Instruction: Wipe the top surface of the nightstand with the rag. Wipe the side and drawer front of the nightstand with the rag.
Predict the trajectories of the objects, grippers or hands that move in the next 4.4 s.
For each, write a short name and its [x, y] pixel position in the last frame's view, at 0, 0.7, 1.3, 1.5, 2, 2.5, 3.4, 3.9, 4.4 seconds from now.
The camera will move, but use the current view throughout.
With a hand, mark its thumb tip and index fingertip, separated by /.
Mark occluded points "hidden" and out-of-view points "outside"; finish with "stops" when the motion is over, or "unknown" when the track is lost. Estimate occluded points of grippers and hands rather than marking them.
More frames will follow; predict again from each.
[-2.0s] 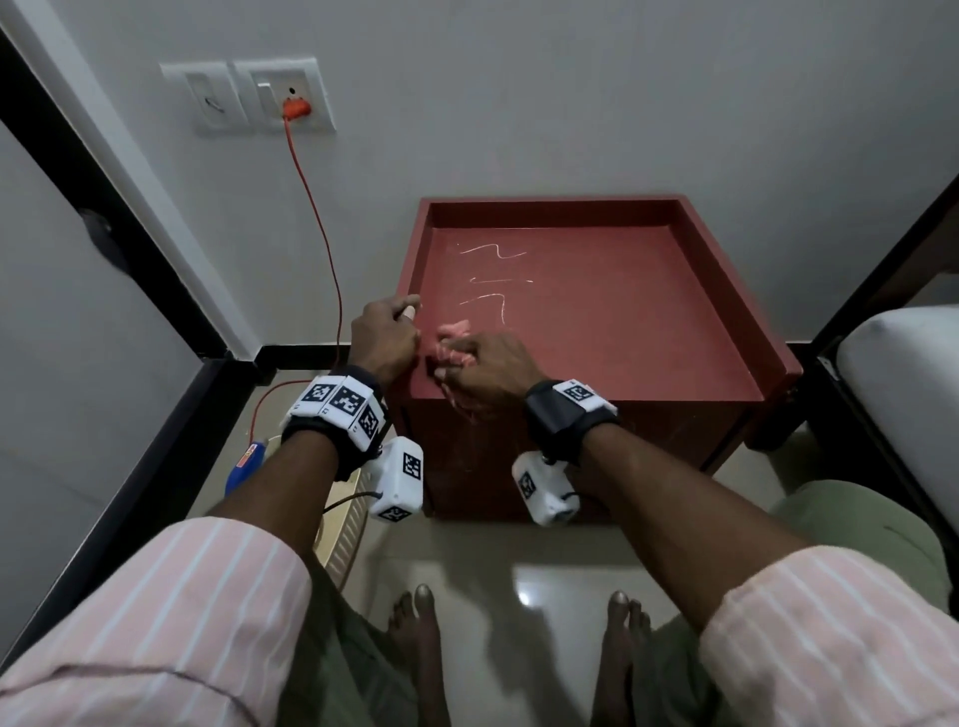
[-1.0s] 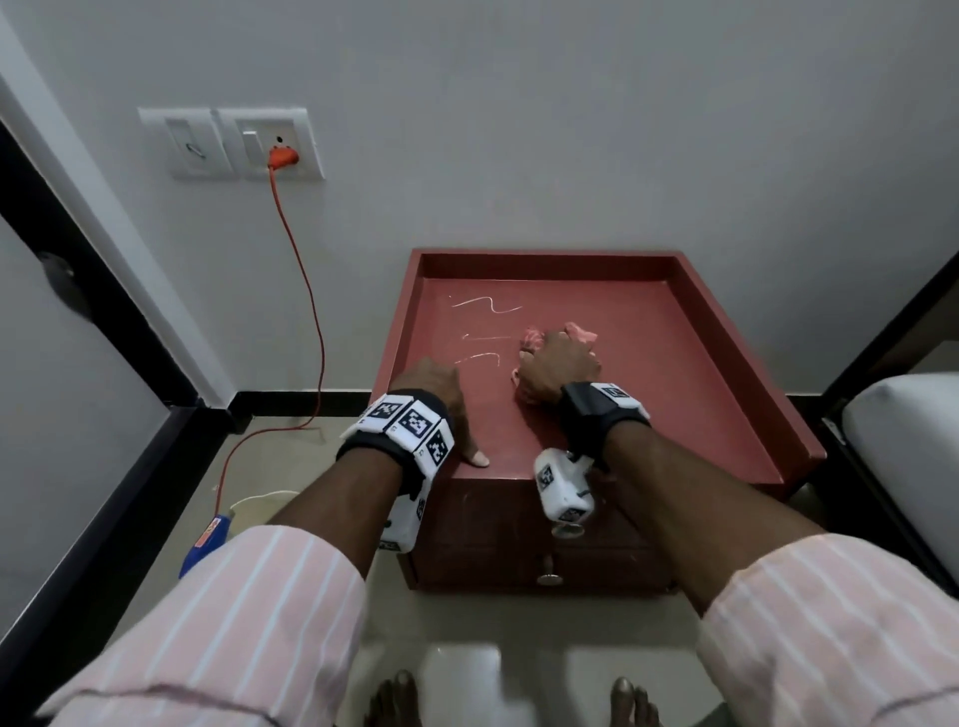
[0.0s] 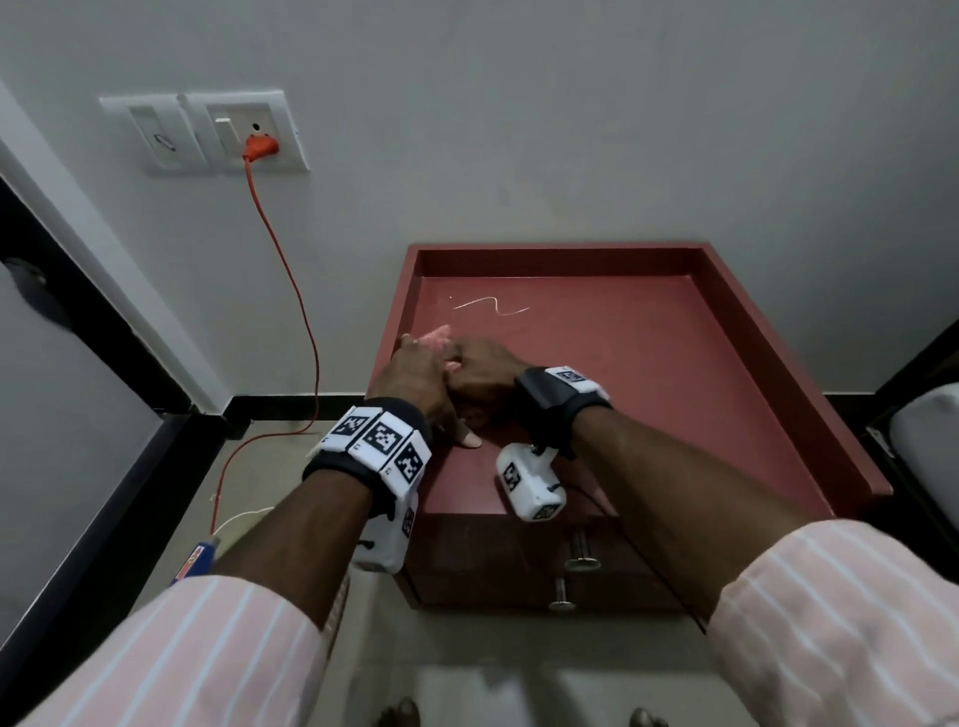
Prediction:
red checkered rag: [437, 342] [455, 296] [440, 288] [425, 286] [496, 287] [433, 288] [428, 326] [438, 411] [523, 476]
left hand: [477, 446]/[438, 341] [493, 411]/[454, 361] [499, 421]/[451, 360] [500, 417]/[456, 354] [493, 404]/[454, 357] [490, 406]/[452, 348] [480, 430]/[453, 377] [390, 410]/[382, 381] [319, 447]/[361, 450]
right hand: [434, 380]/[429, 385] [444, 320]/[461, 309] [430, 305]/[434, 278] [426, 310]/[425, 297] [475, 297]/[491, 300] [436, 300]/[439, 295] [437, 352]/[423, 333] [387, 464]/[395, 430] [473, 528]/[493, 487]

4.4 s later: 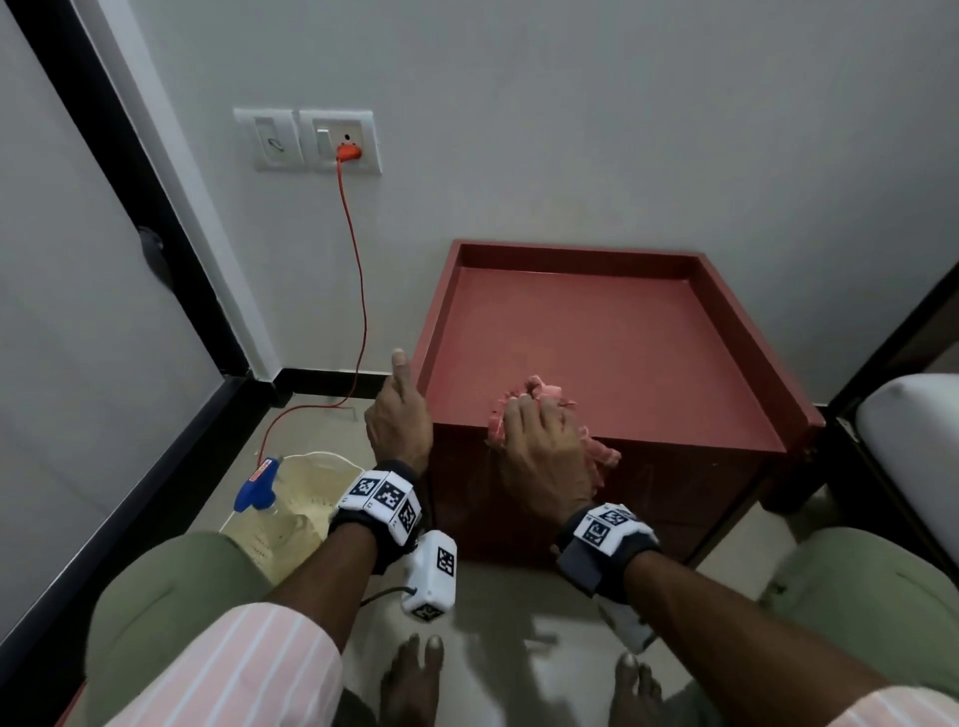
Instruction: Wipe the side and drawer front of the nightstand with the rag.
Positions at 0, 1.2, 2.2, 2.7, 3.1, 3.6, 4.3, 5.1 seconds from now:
red checkered rag: [539, 405] [448, 435] [460, 516] [505, 474] [493, 464] [589, 466] [636, 508] [582, 460]
left hand: [394, 353]/[416, 374] [376, 452]/[393, 480] [395, 465]/[400, 497] [432, 476]/[432, 496] [486, 487]/[488, 500] [516, 469]/[523, 491] [519, 480]/[521, 498] [537, 495]/[527, 515]
right hand: [498, 441]/[515, 414] [461, 438]/[447, 427] [495, 523]/[489, 519] [544, 505]/[510, 484] [544, 485]/[510, 466] [612, 488]/[610, 457] [634, 530]/[646, 504] [585, 490]/[576, 461]

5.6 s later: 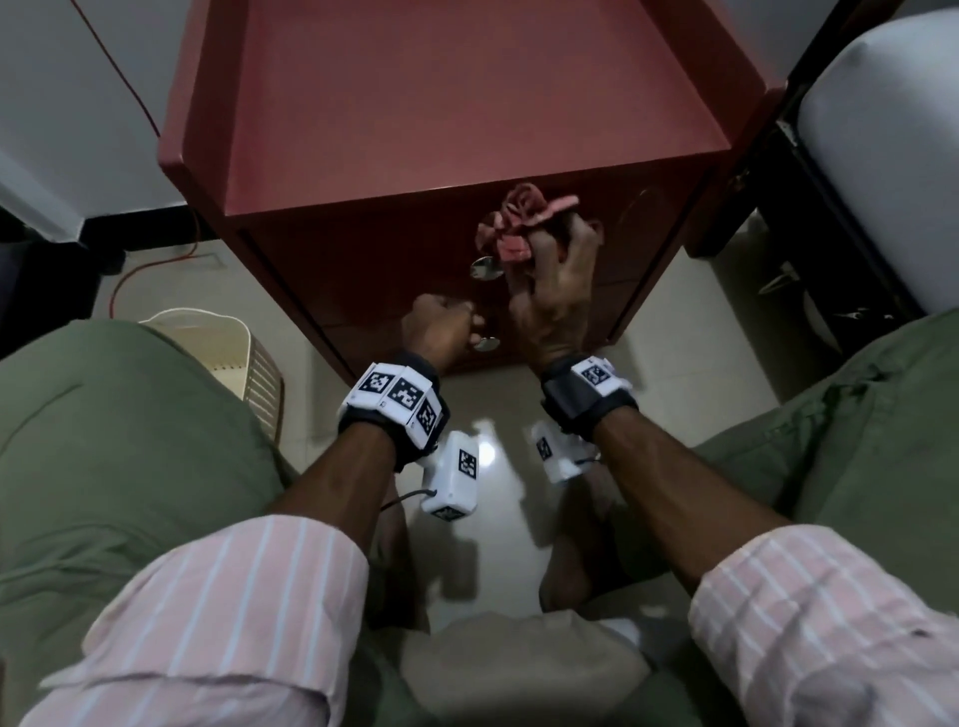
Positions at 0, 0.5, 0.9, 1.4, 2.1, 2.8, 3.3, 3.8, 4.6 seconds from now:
red checkered rag: [524, 225] [577, 271] [624, 268] [649, 189] [668, 235] [619, 268] [493, 242] [503, 263] [489, 264]
left hand: [467, 301]/[476, 309] [483, 309]/[496, 315] [528, 282]/[535, 301] [542, 293]/[547, 310] [544, 312]/[546, 329] [479, 328]/[482, 338] [447, 333]/[423, 338] [429, 309]/[423, 332] [404, 315]/[399, 335]
right hand: [521, 258]/[533, 230] [570, 307]/[597, 261] [632, 264]/[649, 256] [653, 194]/[668, 181] [665, 261]/[691, 231] [633, 280]/[650, 266] [432, 266]/[456, 241] [470, 276]/[518, 239] [468, 241]/[517, 242]

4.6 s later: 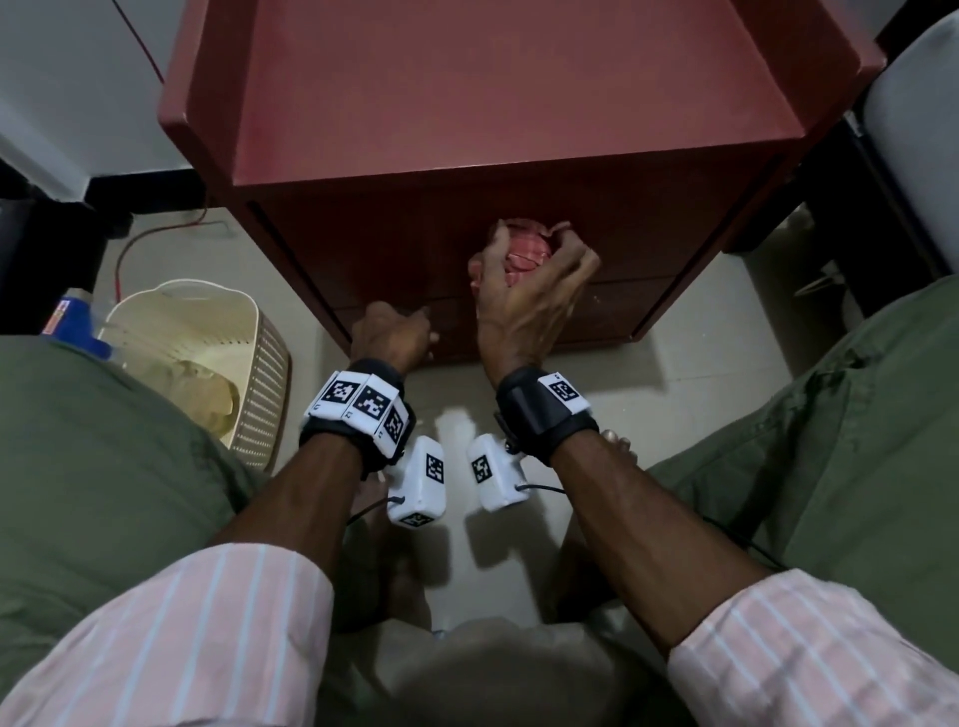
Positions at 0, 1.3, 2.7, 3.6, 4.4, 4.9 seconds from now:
red checkered rag: [517, 253] [575, 250] [552, 268] [674, 283] [666, 308] [598, 342]
left hand: [421, 302]/[414, 322] [448, 296]/[448, 324] [492, 316]/[481, 337] [493, 330]/[497, 341] [505, 344]/[503, 355] [491, 340]/[491, 348]
right hand: [496, 226]/[548, 230] [496, 305]/[479, 269] [570, 306]/[567, 265] [665, 300]/[696, 269] [675, 321]/[689, 310] [631, 337]/[638, 324]

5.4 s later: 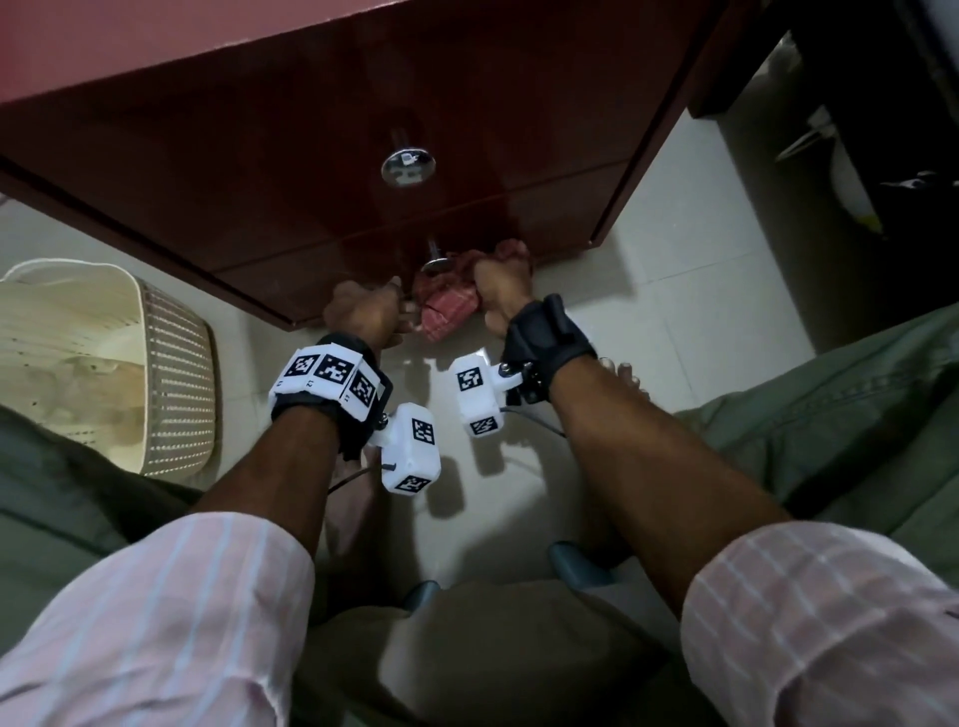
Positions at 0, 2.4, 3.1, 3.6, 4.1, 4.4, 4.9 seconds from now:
red checkered rag: [457, 289] [441, 293] [374, 302] [310, 327] [303, 335] [381, 317] [360, 294]
left hand: [395, 281]/[396, 289] [367, 307]/[371, 324] [320, 347]/[325, 370] [299, 394]/[304, 404] [306, 388]/[305, 399] [317, 376]/[321, 383] [310, 365]/[314, 376]
right hand: [458, 266]/[474, 249] [440, 299]/[468, 274] [387, 325]/[375, 314] [319, 349]/[278, 341] [312, 345]/[312, 337] [379, 333]/[385, 323] unknown

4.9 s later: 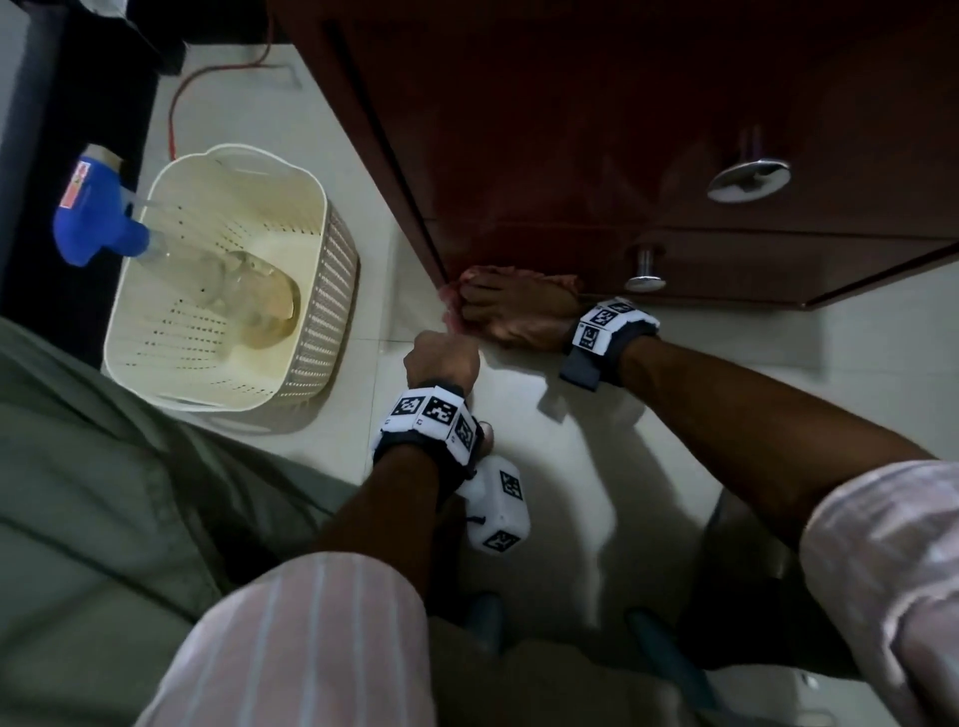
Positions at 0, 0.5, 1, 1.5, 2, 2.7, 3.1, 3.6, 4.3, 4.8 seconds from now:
red checkered rag: [544, 284] [540, 250] [607, 304] [719, 264] [595, 276] [607, 311] [803, 317] [587, 270] [603, 278] [628, 268]
left hand: [460, 337]/[453, 347] [492, 335]/[489, 339] [497, 339]/[500, 346] [539, 319]/[532, 331] [553, 335]/[541, 351] [555, 333]/[543, 353] [590, 325]/[585, 352] [556, 323]/[546, 343] [555, 304]/[553, 337] [538, 311]/[529, 346]

